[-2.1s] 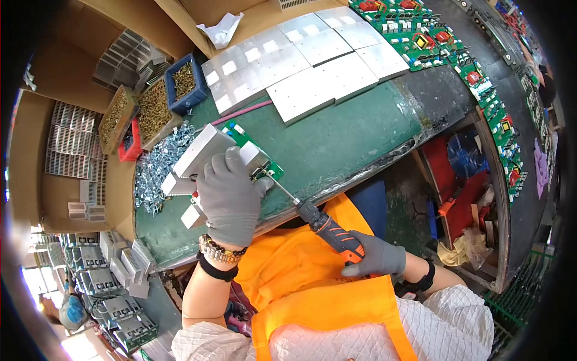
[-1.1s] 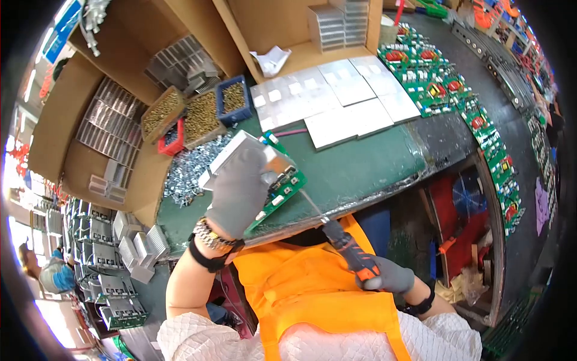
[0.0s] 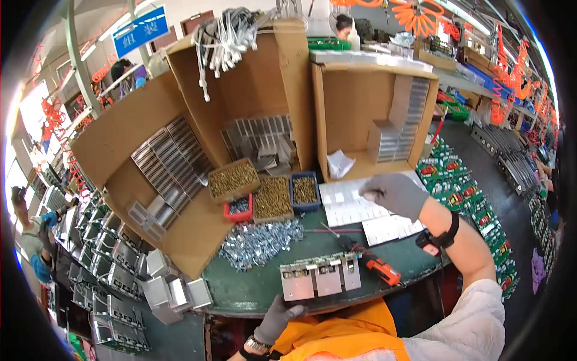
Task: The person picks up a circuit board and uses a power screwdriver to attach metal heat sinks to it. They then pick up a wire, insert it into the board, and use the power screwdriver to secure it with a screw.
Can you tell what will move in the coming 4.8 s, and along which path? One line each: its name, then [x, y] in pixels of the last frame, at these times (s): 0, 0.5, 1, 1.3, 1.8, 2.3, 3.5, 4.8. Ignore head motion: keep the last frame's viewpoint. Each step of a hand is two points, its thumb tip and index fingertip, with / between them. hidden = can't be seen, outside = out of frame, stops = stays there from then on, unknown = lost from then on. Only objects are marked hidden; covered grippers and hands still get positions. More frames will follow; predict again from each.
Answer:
pair of black and white wires: hidden hidden hidden hidden hidden [239, 280] [368, 271] [351, 309]
left hand: [300, 306]/[298, 297] [241, 331]/[240, 324] [235, 327]/[234, 322] [226, 326]/[223, 321] [225, 326]/[224, 320] [232, 296]/[246, 273] [346, 281]/[355, 286] [355, 281]/[355, 285]
right hand: [367, 196]/[364, 192] [254, 54]/[254, 47] [188, 46]/[189, 43] [187, 43]/[193, 39] [174, 23]/[172, 20] [271, 308]/[252, 304] [396, 247]/[390, 233] [355, 276]/[357, 274]

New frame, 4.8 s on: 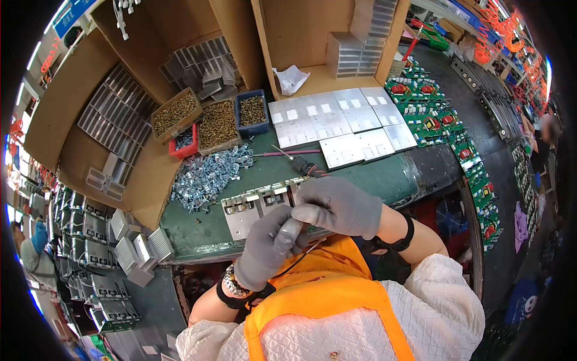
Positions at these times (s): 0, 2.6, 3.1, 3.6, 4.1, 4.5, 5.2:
pair of black and white wires: [298, 255] hidden [297, 217] [282, 187] [282, 223] [286, 228] [202, 268]
red-handled brush: [412, 45] hidden [447, 82] [401, 114] [388, 125] [402, 116] [453, 114]

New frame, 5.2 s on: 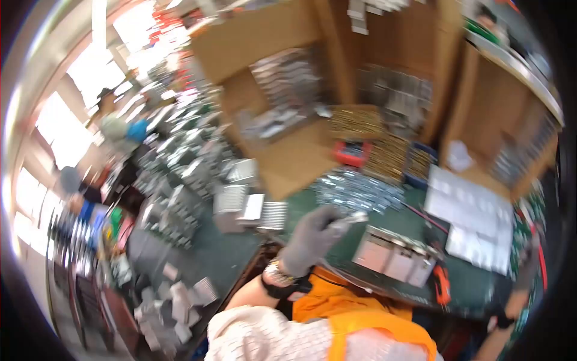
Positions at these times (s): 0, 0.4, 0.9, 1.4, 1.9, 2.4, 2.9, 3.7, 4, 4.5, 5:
orange and black power screwdriver: [440, 275] [440, 275] [440, 275] [440, 275] [440, 275] [440, 275] [463, 270] [515, 250] [498, 290] [483, 286] [504, 273]
pair of black and white wires: [335, 271] [317, 282] [367, 204] [392, 153] [408, 159] [370, 185] stops
red-handled brush: [542, 262] [552, 232] hidden hidden [549, 170] hidden hidden [542, 180] stops
small brass screw: hidden hidden hidden hidden hidden hidden hidden hidden hidden [387, 276] [412, 256]
left hand: [347, 224]/[346, 223] [344, 219]/[343, 218] [358, 178]/[359, 170] [393, 155]/[392, 158] [409, 158]/[408, 155] [373, 132]/[369, 122] [371, 126]/[368, 121] [368, 258]/[368, 255] [380, 271]/[375, 264] [387, 277]/[381, 276] [376, 267]/[384, 228]
right hand: [534, 240]/[535, 229] [550, 222]/[553, 207] unknown

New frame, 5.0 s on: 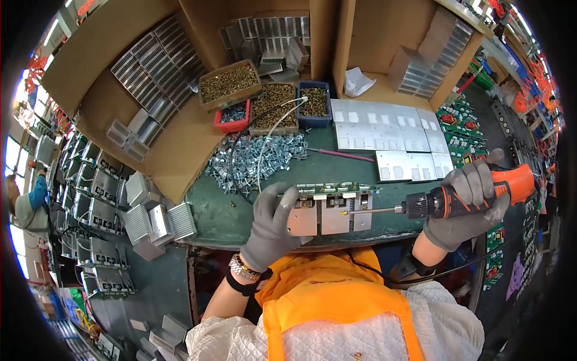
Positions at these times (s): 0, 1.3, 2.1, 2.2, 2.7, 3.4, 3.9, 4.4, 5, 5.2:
orange and black power screwdriver: [471, 194] [480, 167] [469, 187] [469, 188] [464, 205] [465, 201] [465, 216] [472, 225] [469, 218] [470, 218]
small brass screw: [343, 213] [367, 176] [326, 220] [326, 221] [317, 210] [317, 214] [323, 217] [326, 226] stops
small silver metal clip: hidden hidden [301, 219] [302, 220] [297, 206] [300, 211] [307, 209] [310, 217] stops
left hand: [309, 233]/[295, 191] [235, 107]/[240, 102] [301, 217]/[299, 214] [303, 220]/[301, 218] [301, 207]/[303, 201] [295, 205]/[311, 202] [303, 212]/[308, 200] [314, 228]/[317, 206] stops
right hand: [499, 198]/[498, 147] [515, 176]/[507, 124] [518, 197]/[511, 130] [514, 200]/[510, 128] [510, 240]/[509, 138] [502, 224]/[503, 141] [507, 249]/[506, 145] [509, 262]/[514, 157] [509, 240]/[512, 165] [509, 238]/[512, 164]

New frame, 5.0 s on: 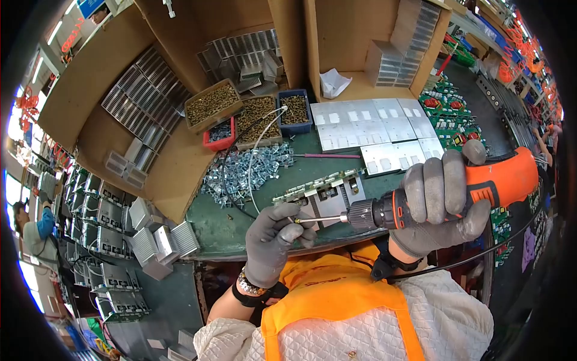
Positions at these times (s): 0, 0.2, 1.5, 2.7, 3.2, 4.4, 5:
orange and black power screwdriver: [442, 195] [442, 195] [454, 156] [429, 205] [363, 236] [295, 281] [318, 288]
pair of black and white wires: [243, 160] [243, 160] [253, 166] [268, 180] [267, 189] [259, 194] [254, 202]
small brass screw: [297, 221] [297, 222] [350, 180] [302, 239] [251, 235] [221, 252] hidden
small silver metal clip: [291, 220] [292, 221] [347, 181] [298, 239] [253, 235] [222, 250] hidden
left hand: [299, 230]/[295, 208] [299, 230]/[295, 209] [271, 115]/[267, 113] [264, 214]/[259, 210] [274, 224]/[268, 219] [276, 227]/[269, 224] [275, 227]/[275, 218]
right hand: [491, 211]/[479, 132] [491, 209]/[478, 130] [482, 149]/[471, 123] [453, 247]/[440, 177] [357, 288]/[313, 232] [294, 290]/[252, 243] [295, 303]/[275, 262]

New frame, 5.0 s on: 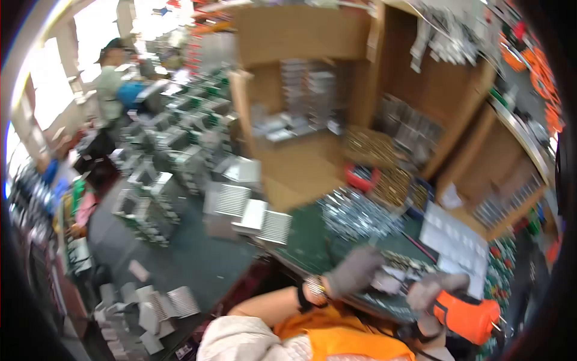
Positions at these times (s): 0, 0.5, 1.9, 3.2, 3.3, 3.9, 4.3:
orange and black power screwdriver: [451, 310] [451, 307] [493, 288] [452, 283] [450, 285] [446, 283] [451, 281]
pair of black and white wires: [361, 244] [361, 238] [376, 240] [362, 255] [362, 255] [347, 239] [358, 235]
left hand: [373, 272]/[380, 266] [380, 272]/[374, 263] [382, 272]/[377, 264] [374, 304]/[374, 295] [373, 301]/[372, 295] [325, 260]/[328, 256] [336, 236]/[336, 234]
right hand: [413, 324]/[440, 287] [418, 327]/[442, 277] [485, 318]/[496, 278] [450, 287]/[445, 287] [449, 286]/[446, 287] [450, 283]/[443, 288] [455, 281]/[449, 288]

